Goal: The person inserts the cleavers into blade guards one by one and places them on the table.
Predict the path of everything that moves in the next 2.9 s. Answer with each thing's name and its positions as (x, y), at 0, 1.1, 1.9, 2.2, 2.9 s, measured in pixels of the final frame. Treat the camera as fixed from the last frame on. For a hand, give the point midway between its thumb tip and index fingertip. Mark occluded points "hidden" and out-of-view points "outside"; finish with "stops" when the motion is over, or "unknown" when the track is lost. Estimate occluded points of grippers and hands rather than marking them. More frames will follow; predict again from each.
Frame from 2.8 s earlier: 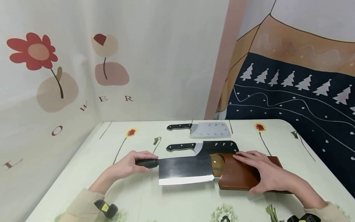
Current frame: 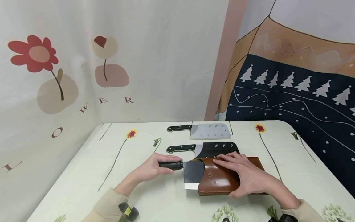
brown leather blade sheath: (229, 176) (224, 180) (222, 184) stops
left hand: (173, 167) (182, 169) (185, 174) (185, 175) (177, 174)
right hand: (215, 178) (210, 182) (207, 187) stops

